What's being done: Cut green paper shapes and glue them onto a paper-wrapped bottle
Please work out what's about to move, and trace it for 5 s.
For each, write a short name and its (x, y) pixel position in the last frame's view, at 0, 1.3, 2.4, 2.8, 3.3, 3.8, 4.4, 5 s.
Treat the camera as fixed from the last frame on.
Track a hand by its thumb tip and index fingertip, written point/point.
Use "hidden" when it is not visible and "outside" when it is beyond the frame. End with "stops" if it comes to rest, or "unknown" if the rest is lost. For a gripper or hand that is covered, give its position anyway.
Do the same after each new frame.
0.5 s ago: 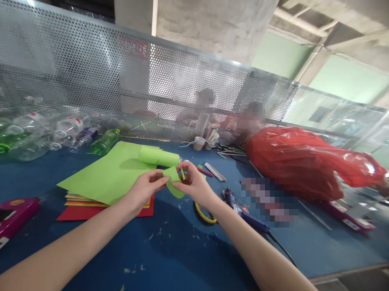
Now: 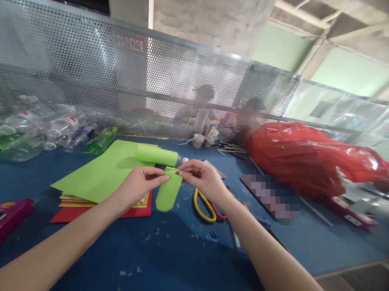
green paper shape with rounded end: (168, 191) (169, 226) (169, 221) stops
thin green paper strip: (172, 170) (166, 226) (175, 201) (173, 201) (175, 208) stops
blue hot glue gun: (238, 210) (238, 210) (230, 238) (202, 242) (190, 244) (188, 242) stops
left hand: (170, 177)/(168, 177) (169, 222)/(172, 220) (168, 214)/(170, 211) (168, 212)/(169, 210) (168, 216)/(170, 214) (167, 219)/(168, 218) stops
right hand: (178, 174)/(180, 171) (179, 225)/(173, 227) (237, 250)/(223, 224) (200, 253)/(205, 266) (193, 252)/(212, 281) (193, 251)/(213, 277) (192, 250)/(213, 277) (194, 248)/(215, 273)

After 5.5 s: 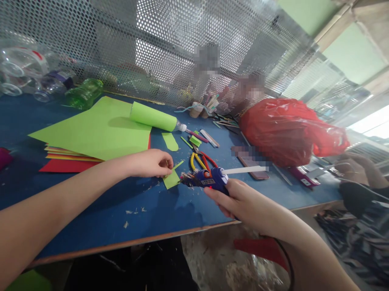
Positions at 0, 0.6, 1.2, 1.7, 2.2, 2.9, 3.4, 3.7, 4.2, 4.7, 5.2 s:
thin green paper strip: (177, 166) (177, 166) (179, 167) (181, 166) (181, 167) (173, 178) (172, 185) (172, 185) (173, 185) (173, 185) (176, 181)
blue hot glue gun: (208, 179) (207, 181) (222, 175) (243, 171) (231, 167) stops
left hand: (169, 174)/(170, 173) (170, 174)/(170, 174) (172, 174)/(171, 173) (173, 175)/(171, 174) (173, 175)/(171, 174) (175, 171)/(171, 176) (171, 182)/(171, 179) (171, 183)/(170, 179) (170, 187)/(171, 180) (168, 184)/(170, 185) (173, 189)/(169, 184)
right hand: (205, 189)/(224, 208) (203, 189)/(221, 208) (212, 186)/(226, 206) (236, 178)/(239, 173) (234, 172)/(232, 160) (181, 176)/(179, 177) (180, 181)/(180, 184) (181, 181)/(180, 183) (181, 181)/(180, 184) (183, 180)/(181, 183) (183, 178)/(180, 180)

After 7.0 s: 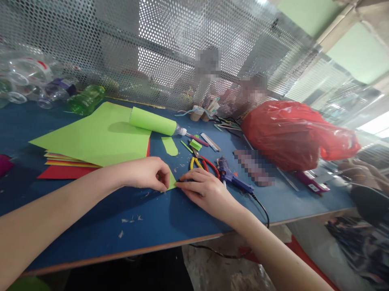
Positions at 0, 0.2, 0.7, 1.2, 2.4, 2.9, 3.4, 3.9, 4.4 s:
green paper shape with rounded end: (171, 181) (171, 179) (170, 178) (173, 163) (172, 161) (170, 158) (173, 162) (175, 165) (176, 167)
thin green paper strip: (170, 188) (166, 189) (167, 187) (171, 167) hidden hidden hidden hidden hidden
yellow and red scissors: (201, 164) (201, 164) (201, 164) (201, 164) (200, 167) (217, 170) (210, 184) (202, 180) (202, 180)
left hand: (165, 190)/(167, 191) (174, 189)/(165, 190) (172, 184)/(166, 189) (175, 159)/(171, 162) (173, 146)/(174, 146) (168, 147)/(168, 145) (174, 141)/(174, 140) (177, 145)/(176, 142) (177, 148)/(177, 145)
right hand: (184, 187)/(174, 188) (185, 186)/(175, 187) (178, 185)/(173, 188) (184, 164)/(181, 165) (201, 170)/(204, 162) (206, 179)/(221, 166) (210, 194)/(194, 194) (192, 191)/(193, 193) (192, 191)/(194, 192)

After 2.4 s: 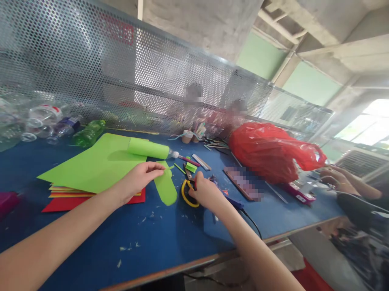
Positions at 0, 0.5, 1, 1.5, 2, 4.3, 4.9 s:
green paper shape with rounded end: (165, 184) (163, 182) (165, 185) (167, 188) (168, 189) (159, 149) (161, 151)
yellow and red scissors: (191, 188) (205, 189) (194, 201) (188, 198) (188, 199) hidden (188, 196)
left hand: (165, 171)/(166, 170) (161, 172)/(161, 169) (165, 167)/(165, 166) (168, 170)/(167, 167) (168, 172)/(168, 170) (163, 165)/(161, 160) (166, 169)/(165, 162)
right hand: (193, 190)/(195, 182) (196, 199)/(209, 185) (194, 210)/(184, 213) (180, 209)/(184, 212) (181, 209)/(184, 211) unknown

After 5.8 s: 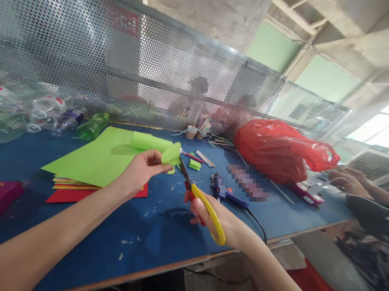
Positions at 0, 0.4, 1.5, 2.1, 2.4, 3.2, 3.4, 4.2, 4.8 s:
green paper shape with rounded end: (171, 154) (168, 151) (173, 166) (176, 178) (170, 176) (168, 182) (169, 178) (121, 181) hidden
yellow and red scissors: (195, 193) (195, 193) (193, 181) (193, 186) stops
left hand: (173, 167)/(167, 163) (173, 166)/(170, 158) (166, 178)/(171, 167) (165, 183)/(174, 162) (163, 184)/(173, 154) (164, 171)/(164, 148) (165, 168)/(165, 154) (140, 158)/(142, 160) (161, 177)/(171, 168)
right hand: (191, 198)/(188, 211) (189, 198)/(192, 210) (191, 178)/(197, 182) (177, 161)/(180, 162) (163, 175)/(165, 166) (169, 169)/(167, 167) (170, 166)/(170, 166) (170, 172)/(169, 166) (177, 177)/(175, 180)

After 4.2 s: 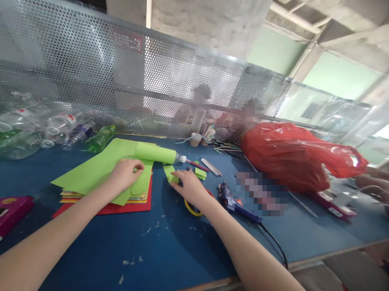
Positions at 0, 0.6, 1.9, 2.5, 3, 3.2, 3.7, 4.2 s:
green paper shape with rounded end: (171, 174) (171, 183) (172, 230) stops
thin green paper strip: (181, 176) (181, 176) (173, 189) (169, 174) (164, 167) (167, 167) (173, 171) (175, 175)
yellow and red scissors: (195, 200) (195, 200) (195, 200) (198, 194) (202, 204) (196, 211) (191, 211) (192, 213)
left hand: (143, 169)/(144, 171) (163, 190)/(173, 179) (171, 187)/(174, 182) (165, 180)/(166, 177) (164, 172)/(164, 174) (167, 170)/(167, 173) (172, 176)/(168, 180) (174, 179)/(169, 184)
right hand: (173, 183)/(172, 176) (180, 189)/(178, 193) (181, 187)/(180, 189) (200, 196)/(202, 190) (190, 208)/(197, 205) (186, 215)/(190, 216) (183, 218)/(190, 218) (184, 219)/(195, 223)

